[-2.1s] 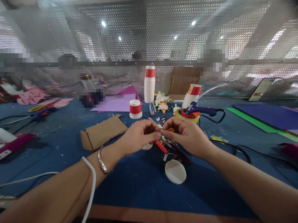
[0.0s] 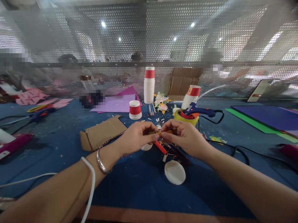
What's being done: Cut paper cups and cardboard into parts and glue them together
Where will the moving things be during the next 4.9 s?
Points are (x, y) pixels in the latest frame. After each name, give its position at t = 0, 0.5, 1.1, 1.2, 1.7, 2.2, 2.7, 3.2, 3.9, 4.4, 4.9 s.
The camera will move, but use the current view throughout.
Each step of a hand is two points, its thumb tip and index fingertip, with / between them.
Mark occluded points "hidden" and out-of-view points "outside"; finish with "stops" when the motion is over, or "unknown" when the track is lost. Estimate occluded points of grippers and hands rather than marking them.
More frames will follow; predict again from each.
yellow strip with cardboard piece: (159, 133) (160, 133) (161, 132) (162, 131) (161, 129) (161, 130) (154, 126) (156, 129) (159, 127) (158, 129) (156, 131)
white paper cup bottom: (146, 146) (146, 146) (146, 146) (146, 146) (146, 146) (146, 146) (146, 146) (146, 146) (146, 146) (146, 143) (154, 134)
left hand: (163, 137)/(159, 136) (163, 135)/(159, 135) (162, 134)/(158, 134) (161, 132)/(158, 132) (158, 127)/(155, 128) (161, 132)/(161, 132) (160, 129)/(157, 127) (162, 133)/(159, 127) (154, 137)/(152, 130) (150, 153)/(146, 139) (160, 143)/(156, 129)
right hand: (160, 134)/(162, 134) (160, 135)/(162, 135) (159, 134)/(161, 133) (160, 134)/(161, 131) (163, 132)/(163, 129) (164, 129)/(164, 130) (163, 126)/(164, 126) (162, 125)/(159, 129) (171, 121)/(172, 120) (168, 123)/(171, 122) (165, 125)/(167, 125)

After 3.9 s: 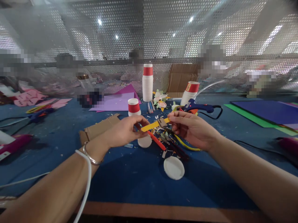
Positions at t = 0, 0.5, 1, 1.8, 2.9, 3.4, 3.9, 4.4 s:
yellow strip with cardboard piece: (157, 124) (156, 126) (155, 128) (154, 129) (150, 130) (143, 118) (145, 120) (145, 121)
white paper cup bottom: (144, 141) (145, 140) (151, 130) (153, 129) (151, 130) (144, 118) stops
white paper cup bottom: (174, 168) (174, 168) (174, 168) (174, 168) (174, 168) (174, 168) (175, 169) (167, 152)
left hand: (152, 134)/(151, 127) (149, 150)/(145, 136) (159, 140)/(155, 126) (161, 140)/(158, 122) (153, 130)/(156, 124) (146, 117)/(147, 114) (147, 119)/(147, 114) (147, 120)/(148, 115)
right hand: (168, 118)/(170, 117) (166, 120)/(169, 119) (163, 122)/(166, 122) (162, 124)/(165, 125) (163, 125)/(165, 124) (175, 157)/(173, 160) (178, 155)/(175, 161) (169, 143)/(171, 145)

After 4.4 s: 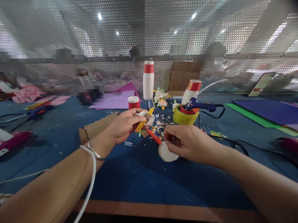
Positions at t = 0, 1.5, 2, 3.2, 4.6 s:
yellow strip with cardboard piece: (146, 119) (149, 124) (156, 135) (155, 134) (149, 136)
white paper cup bottom: (147, 118) (150, 121) (155, 127) (157, 130) hidden
white paper cup bottom: (168, 151) (164, 148) (164, 129) (164, 134) (160, 134)
left hand: (148, 118)/(149, 113) (150, 119)/(151, 117) (155, 119)/(159, 124) (161, 121)/(168, 132) (162, 127)/(159, 129)
right hand: (170, 142)/(172, 144) (162, 156)/(158, 143) (162, 133)/(163, 123) (162, 134)/(162, 125) (160, 140)/(156, 130)

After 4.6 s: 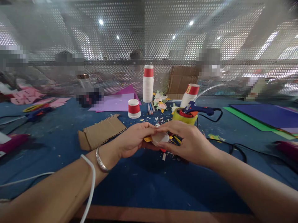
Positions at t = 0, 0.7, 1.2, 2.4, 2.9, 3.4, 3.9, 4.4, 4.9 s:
yellow strip with cardboard piece: (149, 139) (153, 130) (152, 125) (154, 128) (153, 129) stops
white paper cup bottom: (160, 138) (159, 130) (159, 127) (160, 129) (161, 129) (161, 131) (160, 133) stops
left hand: (162, 130)/(159, 133) (168, 139)/(161, 128) (165, 135)/(160, 125) (166, 138)/(159, 126) (166, 140)/(161, 125) (165, 141)/(163, 126) (163, 144)/(162, 129) (161, 146)/(163, 129) (160, 146)/(163, 129)
right hand: (159, 143)/(156, 133) (165, 134)/(161, 129) (167, 133)/(165, 134) (167, 134)/(169, 138) (168, 134)/(168, 138) (168, 136)/(167, 141) (168, 140)/(167, 144) (168, 140)/(164, 142) (168, 140)/(163, 141)

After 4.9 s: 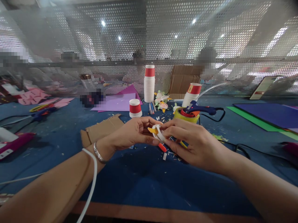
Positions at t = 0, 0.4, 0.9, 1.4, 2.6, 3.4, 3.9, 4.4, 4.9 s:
yellow strip with cardboard piece: (154, 131) (153, 128) (154, 127) (154, 128) (152, 123) (156, 125) (156, 123) (154, 123) (153, 123)
white paper cup bottom: (160, 134) (161, 131) (161, 129) (160, 129) (159, 127) (160, 133) stops
left hand: (160, 145)/(163, 128) (163, 140)/(165, 125) (166, 135)/(165, 123) (166, 136)/(165, 125) (166, 127)/(161, 126) (168, 131)/(169, 133) (169, 129)/(169, 136) (163, 122)/(161, 125) (166, 126)/(160, 127)
right hand: (168, 140)/(163, 141) (168, 138)/(163, 138) (167, 136)/(162, 137) (168, 138)/(162, 138) (167, 135)/(165, 137) (166, 139)/(167, 142) (165, 139)/(171, 143) (164, 137)/(163, 137) (166, 138)/(166, 140)

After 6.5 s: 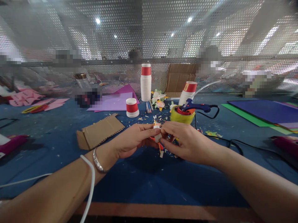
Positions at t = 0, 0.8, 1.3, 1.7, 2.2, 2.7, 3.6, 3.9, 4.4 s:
yellow strip with cardboard piece: (156, 125) (153, 120) (157, 118) (154, 118) (155, 121) (156, 122) (150, 119) stops
white paper cup bottom: (156, 131) (155, 129) (157, 124) (157, 123) (154, 121) (156, 122) (149, 118) stops
white paper cup bottom: (159, 134) (158, 131) (157, 128) (160, 125) (157, 121) (159, 122) (149, 118) stops
left hand: (165, 130)/(166, 136) (157, 134)/(162, 132) (160, 128)/(165, 132) (158, 125)/(163, 114) (162, 128)/(156, 113) (163, 132)/(160, 116) (149, 118)/(151, 116) (151, 119)/(153, 116) (152, 119)/(153, 115)
right hand: (164, 140)/(168, 143) (164, 129)/(165, 128) (162, 128)/(163, 125) (165, 126)/(165, 120) (162, 130)/(162, 132) (163, 134)/(165, 136) (164, 121)/(165, 124) (159, 126)/(164, 132) (162, 122)/(166, 129)

